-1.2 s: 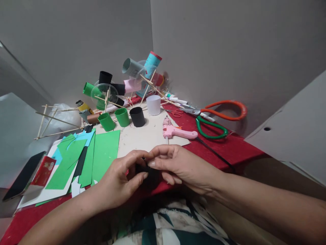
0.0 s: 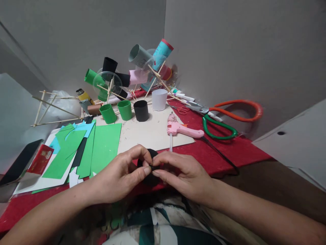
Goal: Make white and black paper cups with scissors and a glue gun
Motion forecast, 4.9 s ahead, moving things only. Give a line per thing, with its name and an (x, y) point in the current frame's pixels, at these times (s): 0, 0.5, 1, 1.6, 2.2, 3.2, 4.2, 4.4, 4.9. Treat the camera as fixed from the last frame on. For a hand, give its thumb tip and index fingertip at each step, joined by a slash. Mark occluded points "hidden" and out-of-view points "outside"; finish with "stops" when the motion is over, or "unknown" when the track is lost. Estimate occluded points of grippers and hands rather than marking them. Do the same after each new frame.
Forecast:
black paper tube: (150, 167) (151, 167) (155, 169) (152, 164) (149, 162) (136, 160) (139, 162) (146, 153) (136, 156)
left hand: (153, 167)/(150, 169) (158, 166)/(149, 164) (168, 164)/(150, 163) (149, 170)/(151, 172) (146, 170)/(148, 170) (141, 167)/(138, 145) (143, 169)/(133, 140) (123, 150)/(129, 156) (130, 159)/(135, 160)
right hand: (155, 171)/(154, 173) (156, 170)/(152, 170) (159, 173)/(153, 172) (158, 170)/(153, 168) (157, 169)/(151, 168) (151, 153)/(151, 162) (159, 165)/(156, 170) (165, 168)/(160, 169) (167, 161)/(156, 160)

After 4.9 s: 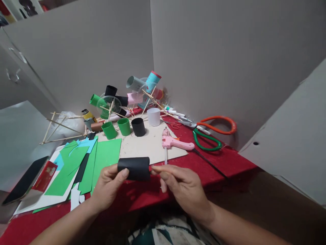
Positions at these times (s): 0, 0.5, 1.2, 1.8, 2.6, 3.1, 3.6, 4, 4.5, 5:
black paper tube: (134, 168) (140, 178) (139, 177) (136, 173) (139, 145) (137, 145) (144, 141) (151, 144) (143, 154) (144, 155)
left hand: (128, 170)/(134, 172) (143, 184)/(147, 181) (138, 178)/(147, 176) (135, 177)/(136, 181) (131, 142)/(129, 126) (146, 149)/(131, 128) (145, 141)/(133, 127) (139, 142)/(126, 123) (144, 149)/(148, 153) (142, 150)/(149, 150)
right hand: (159, 171)/(151, 171) (151, 167)/(157, 183) (154, 172)/(160, 190) (162, 163)/(156, 176) (166, 168)/(164, 182) (163, 173)/(160, 185) (147, 163)/(145, 160) (163, 151)/(163, 158) (162, 153)/(158, 165) (160, 165)/(156, 161)

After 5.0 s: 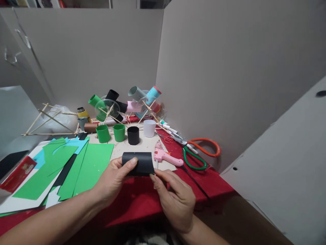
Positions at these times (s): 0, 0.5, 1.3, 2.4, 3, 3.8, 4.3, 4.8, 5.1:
black paper tube: (138, 164) (137, 168) (139, 167) (139, 167) (140, 160) (137, 167) (141, 173) (141, 176) (141, 178)
left hand: (138, 159)/(143, 160) (146, 171)/(146, 164) (138, 160)/(143, 159) (141, 168)/(144, 167) (137, 161)/(140, 158) (134, 163)/(136, 164) (138, 169)/(140, 171) (139, 172)/(144, 173) (139, 177)/(143, 174)
right hand: (153, 177)/(150, 172) (153, 178)/(149, 178) (158, 175)/(154, 171) (149, 167)/(152, 179) (160, 168)/(154, 168) (164, 167)/(158, 166) (159, 171)/(154, 177) (160, 172)/(152, 175) (159, 171)/(152, 173)

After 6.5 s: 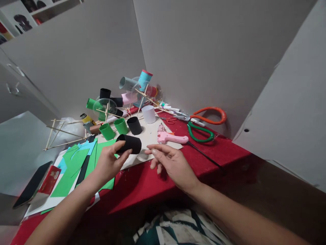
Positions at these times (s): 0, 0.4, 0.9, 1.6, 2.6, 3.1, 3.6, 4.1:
black paper tube: (129, 144) (132, 144) (133, 147) (135, 147) (130, 151) (129, 151) (140, 146) (136, 146)
left hand: (134, 152)/(133, 150) (128, 149)/(127, 141) (139, 154)/(122, 128) (143, 158)/(130, 130) (127, 151)/(128, 143) (128, 152)/(129, 144) (129, 149)/(133, 154) (126, 144)/(128, 150)
right hand: (151, 149)/(147, 148) (161, 148)/(156, 151) (165, 143)/(161, 144) (134, 147)/(125, 128) (134, 151)/(133, 153) (132, 151)/(131, 151) (148, 146)/(145, 148) (145, 148)/(140, 144)

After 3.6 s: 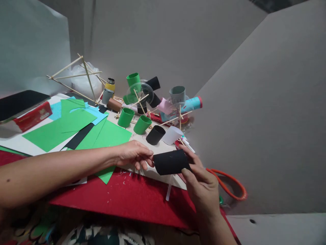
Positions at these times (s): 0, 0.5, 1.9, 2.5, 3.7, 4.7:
black paper tube: (171, 162) (169, 160) (170, 164) (166, 156) (161, 171) (169, 154)
left hand: (156, 156)/(153, 161) (160, 150)/(153, 155) (167, 154)/(160, 164) (162, 152)/(162, 158) (161, 176)/(155, 181) (154, 158)/(150, 151)
right hand: (181, 169)/(177, 169) (179, 170)/(177, 161) (177, 162)/(170, 151) (175, 171)/(176, 162) (174, 165)/(173, 168) (170, 155)/(169, 159)

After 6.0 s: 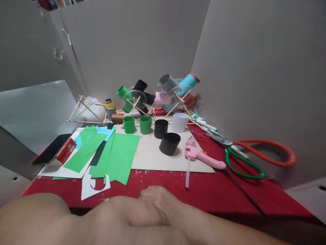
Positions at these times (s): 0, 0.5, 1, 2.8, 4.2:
black paper tube: (170, 144) (170, 144) (170, 144) (170, 144) (195, 130)

